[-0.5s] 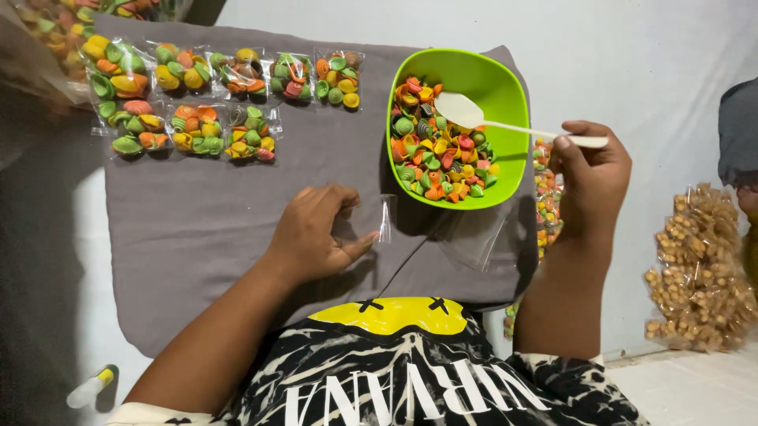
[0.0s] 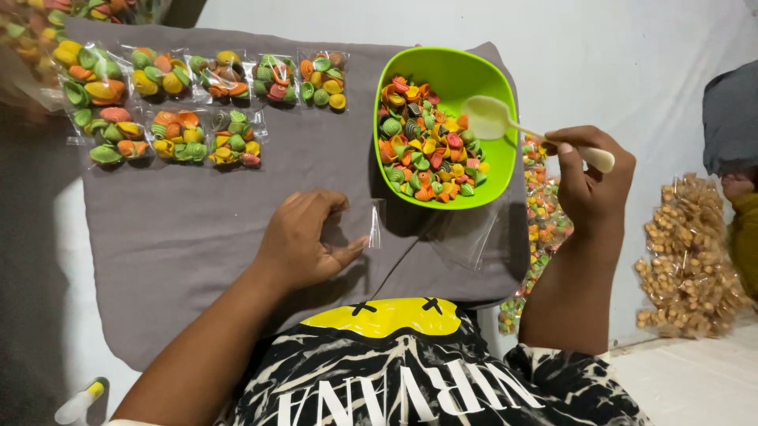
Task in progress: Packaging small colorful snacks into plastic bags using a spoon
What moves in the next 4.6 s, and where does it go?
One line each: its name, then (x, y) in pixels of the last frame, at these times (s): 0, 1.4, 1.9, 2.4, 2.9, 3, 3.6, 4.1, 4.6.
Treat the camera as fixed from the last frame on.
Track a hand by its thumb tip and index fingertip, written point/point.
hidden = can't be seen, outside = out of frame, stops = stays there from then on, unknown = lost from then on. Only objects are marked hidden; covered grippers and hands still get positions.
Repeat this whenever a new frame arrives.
white plastic spoon: (529, 131) (539, 146) (508, 162) (461, 182) (444, 194) (445, 197) (425, 211) (540, 147) (527, 152)
small clear plastic bag: (355, 222) (353, 215) (350, 206) (346, 206) (341, 204) (341, 203) (337, 208) (335, 214) (319, 193)
spoonful of red and green snack shells: hidden (462, 131) (425, 159) (370, 190) (356, 187) (357, 186) (319, 212) (321, 210) (317, 191)
left hand: (370, 242)/(345, 209) (363, 235)/(339, 204) (358, 226)/(335, 192) (357, 224)/(331, 194) (355, 222)/(320, 198) (354, 220)/(319, 196) (350, 221)/(318, 195) (315, 196)/(328, 185) (308, 186)/(324, 180)
right hand: (561, 139)/(548, 139) (586, 156)/(572, 154) (560, 165)/(544, 167) (513, 175)/(499, 179) (490, 201)/(476, 200) (490, 207)/(475, 205) (466, 230)/(451, 222) (579, 172)/(566, 161) (558, 171)/(546, 162)

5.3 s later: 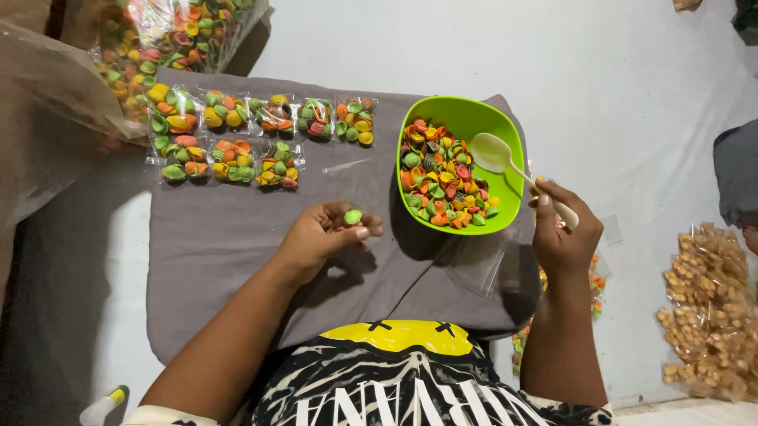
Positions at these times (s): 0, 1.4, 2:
small clear plastic bag: (349, 196) (364, 201) (366, 205)
left hand: (370, 233)/(367, 218) (367, 227)/(376, 200) (368, 232)/(379, 204)
right hand: (546, 194)/(537, 185) (558, 180)/(541, 186) (570, 182)/(553, 190)

